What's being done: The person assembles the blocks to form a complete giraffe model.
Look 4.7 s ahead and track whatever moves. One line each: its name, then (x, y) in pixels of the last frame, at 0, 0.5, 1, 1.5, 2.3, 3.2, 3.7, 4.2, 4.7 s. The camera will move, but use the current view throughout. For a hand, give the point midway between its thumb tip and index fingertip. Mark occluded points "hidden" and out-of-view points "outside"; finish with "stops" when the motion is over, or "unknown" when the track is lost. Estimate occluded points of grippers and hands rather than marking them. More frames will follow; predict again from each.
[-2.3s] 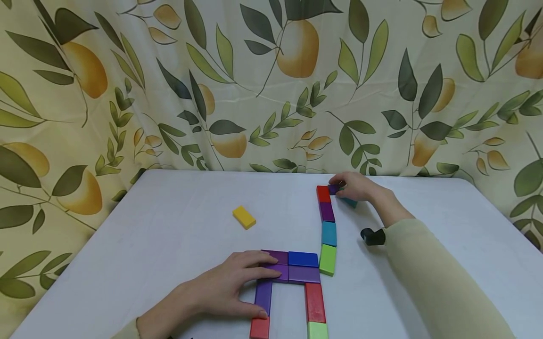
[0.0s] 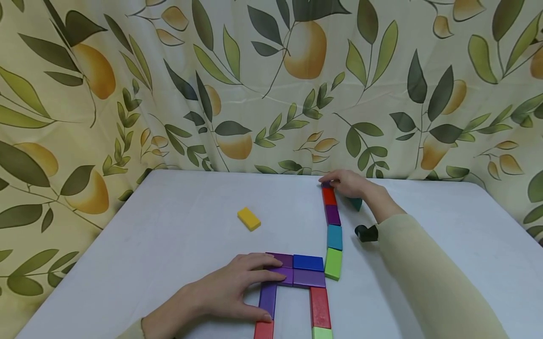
teal triangular block: (356, 202) (356, 202) (356, 202) (355, 192) (343, 186) stops
right hand: (335, 182) (349, 185) (363, 191) (362, 188) (350, 183) (355, 197) (328, 255) (319, 292) (318, 294)

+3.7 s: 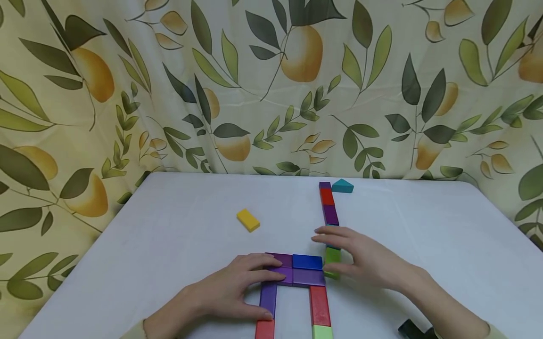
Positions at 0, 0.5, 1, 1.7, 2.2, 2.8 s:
yellow rectangular block: (248, 220) (248, 220) (248, 220) (250, 225) (241, 240) (245, 266)
left hand: (289, 297) (290, 296) (279, 259) (263, 229) (254, 243) (254, 271)
right hand: (326, 254) (317, 290) stops

